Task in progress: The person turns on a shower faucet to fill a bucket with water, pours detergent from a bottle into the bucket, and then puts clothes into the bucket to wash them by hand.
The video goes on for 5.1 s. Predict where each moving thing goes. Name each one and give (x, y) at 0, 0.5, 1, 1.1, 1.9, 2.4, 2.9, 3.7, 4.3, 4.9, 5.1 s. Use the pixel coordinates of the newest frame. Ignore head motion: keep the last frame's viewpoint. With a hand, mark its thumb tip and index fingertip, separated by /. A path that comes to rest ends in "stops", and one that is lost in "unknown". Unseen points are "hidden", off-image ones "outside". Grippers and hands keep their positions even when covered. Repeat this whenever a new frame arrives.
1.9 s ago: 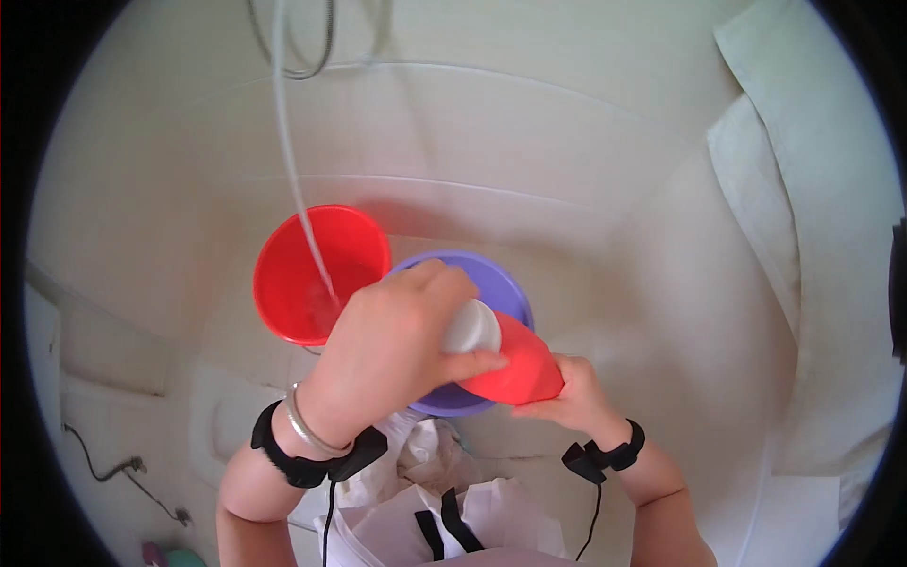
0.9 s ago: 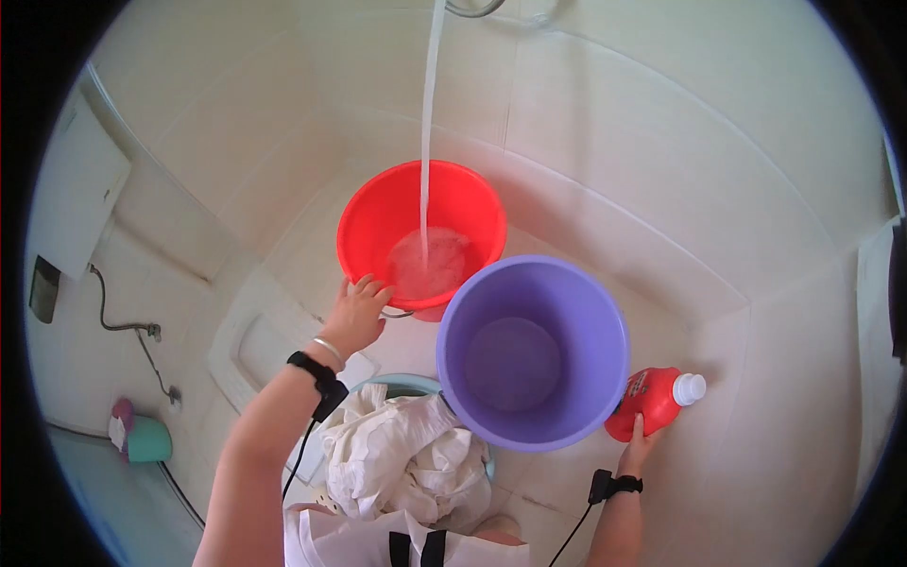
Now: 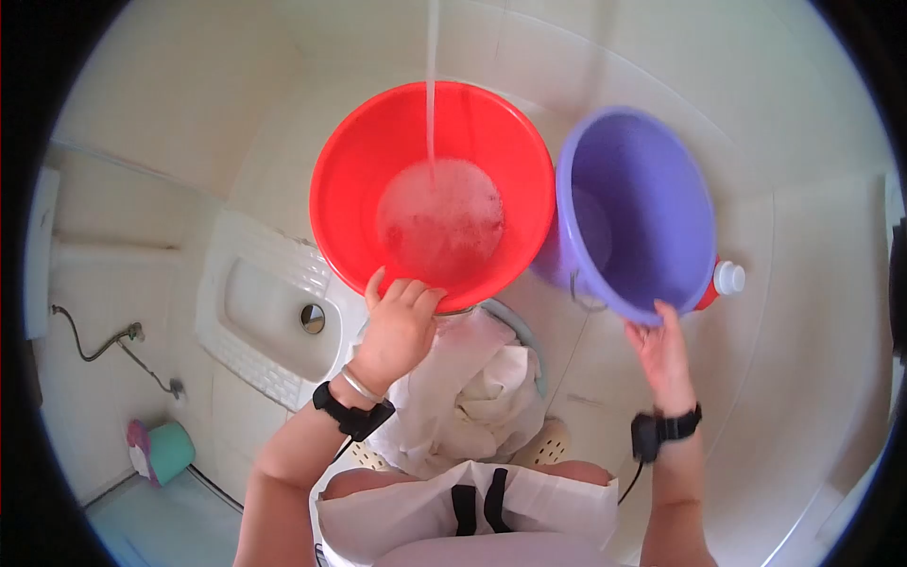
purple bucket: (631, 217) (626, 191) stops
large white garment: (461, 393) (454, 387) (437, 429) (401, 446) (432, 219) (428, 226) (433, 224) (414, 236) (416, 221) (427, 225) (422, 228)
left hand: (425, 314)/(441, 294) (432, 415)/(469, 373) (364, 455)/(380, 413) (302, 462)/(337, 414) (453, 243)/(473, 176) (466, 260)/(464, 261) (464, 249)/(465, 236) (451, 250)/(450, 240) (424, 189)/(435, 174) (473, 254)/(470, 233) (456, 245)/(453, 236)
right hand: (658, 300)/(647, 296) (613, 338)/(601, 324) (561, 438)/(548, 386) (556, 444)/(539, 391) (600, 433)/(593, 397) (611, 418)/(607, 382) (609, 424)/(608, 393) (619, 421)/(622, 392) (615, 409)/(617, 379) (632, 418)/(635, 390) (634, 426)/(638, 400)

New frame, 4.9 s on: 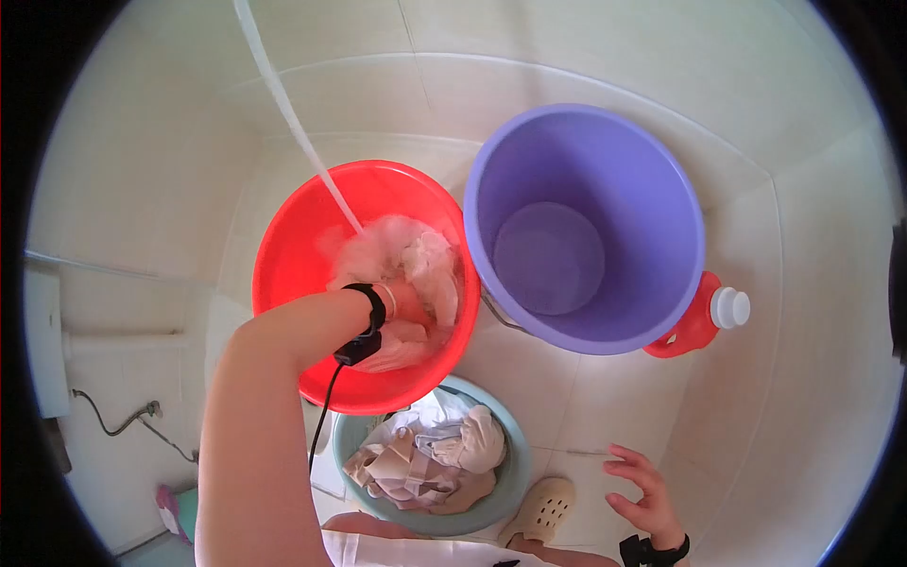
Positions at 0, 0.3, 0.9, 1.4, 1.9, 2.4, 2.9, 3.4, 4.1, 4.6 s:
light teal basin: (431, 455) (431, 455) (431, 455) (431, 455) (430, 457) (428, 459) (428, 465) (492, 517) (436, 466) (433, 463)
beige and white clothes bundle: (428, 455) (428, 455) (428, 455) (428, 455) (428, 455) (438, 457) (456, 483) (288, 448) (370, 307) (385, 291)
left hand: (435, 325)/(436, 299) (422, 315)/(421, 303) (358, 280)/(362, 264) (432, 334)/(442, 298) (400, 375)/(408, 365) (425, 477)/(425, 413) (446, 485)/(452, 459) (228, 486)/(235, 434) (349, 350)/(372, 290) (397, 352)/(413, 307)
right hand: (606, 496)/(608, 467) (610, 503)/(613, 478) (577, 486)/(573, 457) (558, 490)/(554, 464) (513, 469)/(519, 433) (516, 442)/(520, 420) (508, 442)/(513, 418) (512, 434)/(515, 408) (512, 440)/(519, 412) (513, 440)/(517, 415)

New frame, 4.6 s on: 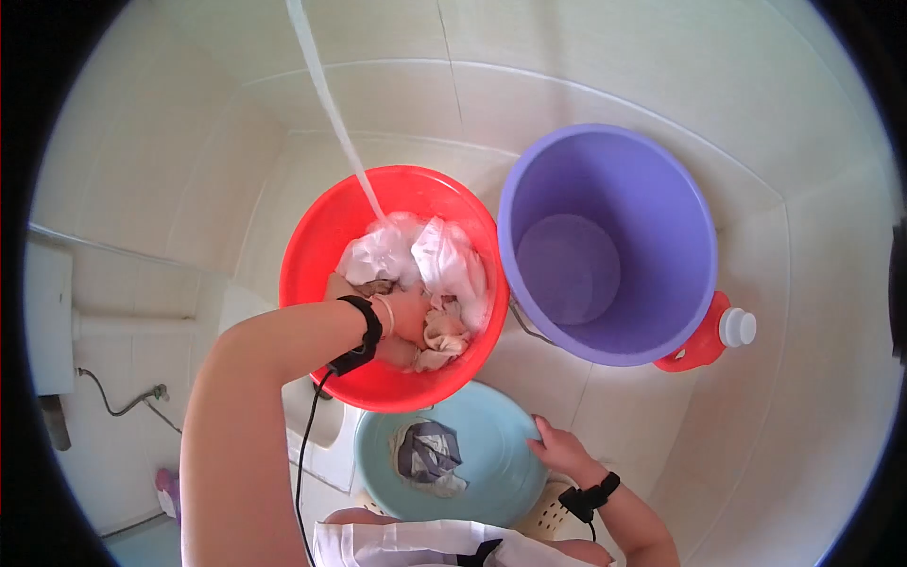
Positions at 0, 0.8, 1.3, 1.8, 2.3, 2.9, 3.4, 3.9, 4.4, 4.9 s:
beige and white clothes bundle: (414, 286) (417, 293) (420, 293) (409, 296) (423, 287) (414, 289) (424, 287) (425, 289) (414, 309) (414, 309)
left hand: (424, 347)/(442, 305) (439, 329)/(445, 259) (435, 332)/(455, 279) (399, 347)/(412, 281) (409, 323)/(421, 279) (412, 326)/(423, 288) (418, 335)/(417, 270) (408, 305)/(427, 275) (406, 471)/(416, 459) (419, 470)/(440, 447)

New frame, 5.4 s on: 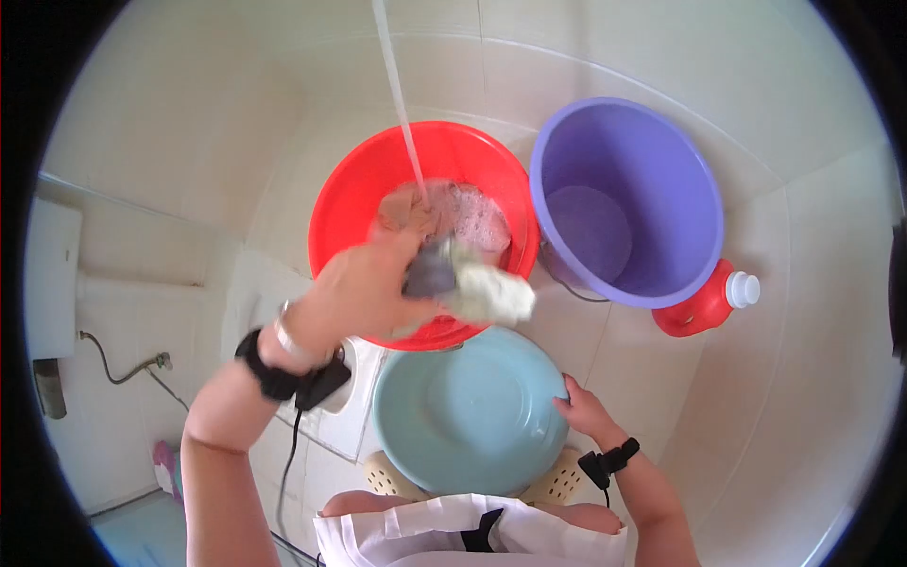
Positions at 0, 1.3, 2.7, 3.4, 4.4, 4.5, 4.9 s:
light teal basin: (472, 412) (471, 416) (466, 412) (467, 417) (573, 395) (588, 396) (594, 401)
beige and white clothes bundle: (437, 220) (440, 235) (445, 285) (444, 257) (455, 250) (454, 247) (440, 251)
small gray and cream clothes bundle: (468, 281) (465, 262) (400, 334) (436, 317) (433, 294) (430, 291) (459, 301)
left hand: (436, 306)/(432, 248) (455, 286)/(454, 271) (378, 304)/(410, 284) (423, 331)/(458, 295) (432, 276)/(463, 247) (427, 275)/(463, 245) (446, 294)/(475, 246)
right hand: (556, 396)/(561, 369) (557, 403)/(563, 367) (550, 405)/(554, 370) (549, 406)/(552, 370) (660, 379)/(665, 345) (675, 378)/(681, 344) (681, 347)/(687, 325)

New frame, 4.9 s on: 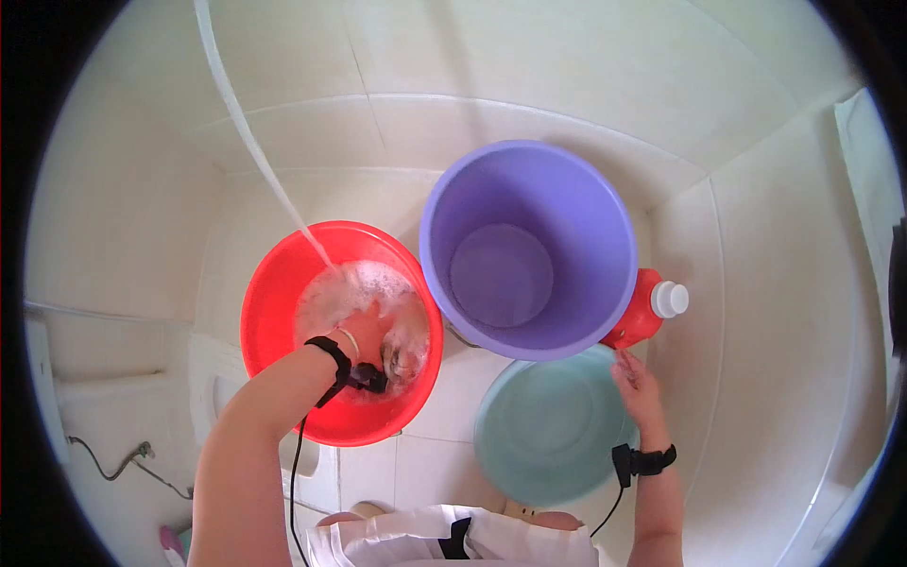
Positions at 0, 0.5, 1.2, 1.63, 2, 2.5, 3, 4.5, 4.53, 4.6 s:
purple bucket: (529, 251) (542, 271) (508, 229) (463, 195) (327, 109) (228, 460) (218, 452) outside outside outside
beige and white clothes bundle: (366, 323) (355, 321) (370, 217) stops
small gray and cream clothes bundle: (394, 366) (387, 318) (380, 254) stops
left hand: (378, 364)/(396, 312) (375, 341)/(377, 331) (390, 363)/(395, 329) (351, 342)/(339, 311) (227, 163)/(183, 166) (191, 444)/(175, 440) (195, 394)/(180, 393) (200, 1)/(198, 11) (205, 2)/(202, 12) (211, 2)/(208, 14)
right hand: (619, 369)/(623, 345) (589, 354)/(574, 344) (557, 418)/(557, 382) (571, 354)/(562, 325) (479, 153)/(475, 172) (308, 420)/(314, 427) (307, 425)/(311, 434) outside outside outside

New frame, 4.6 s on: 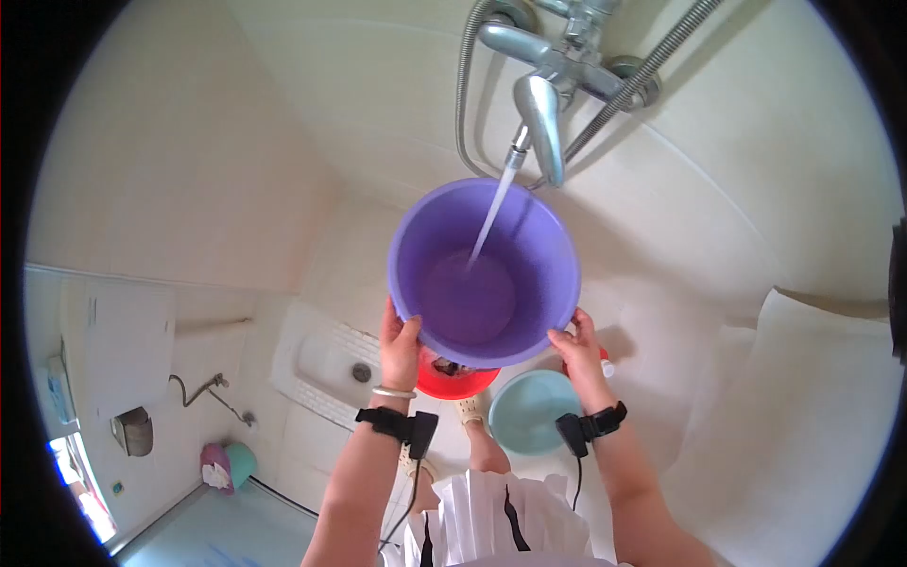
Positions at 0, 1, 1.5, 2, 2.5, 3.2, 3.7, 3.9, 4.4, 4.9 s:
purple bucket: (483, 274) (332, 441) (318, 456) (318, 447) (367, 457) (587, 330) (558, 319) stops
left hand: (414, 315)/(400, 285) (320, 457)/(300, 441) (321, 430)/(307, 423) (309, 443)/(296, 436) (335, 497)/(340, 493) (545, 362)/(542, 356) (534, 346)/(530, 345) (535, 351)/(530, 349) (446, 437)/(448, 425) (406, 432)/(407, 421)
right hand: (548, 325)/(563, 300) (391, 433)/(389, 425) (377, 445)/(377, 449) (367, 448)/(366, 450) (426, 485)/(432, 475) (602, 503)/(595, 500) (586, 488)/(581, 485) (589, 480)/(584, 477) (588, 409)/(572, 403) (526, 400)/(519, 396)

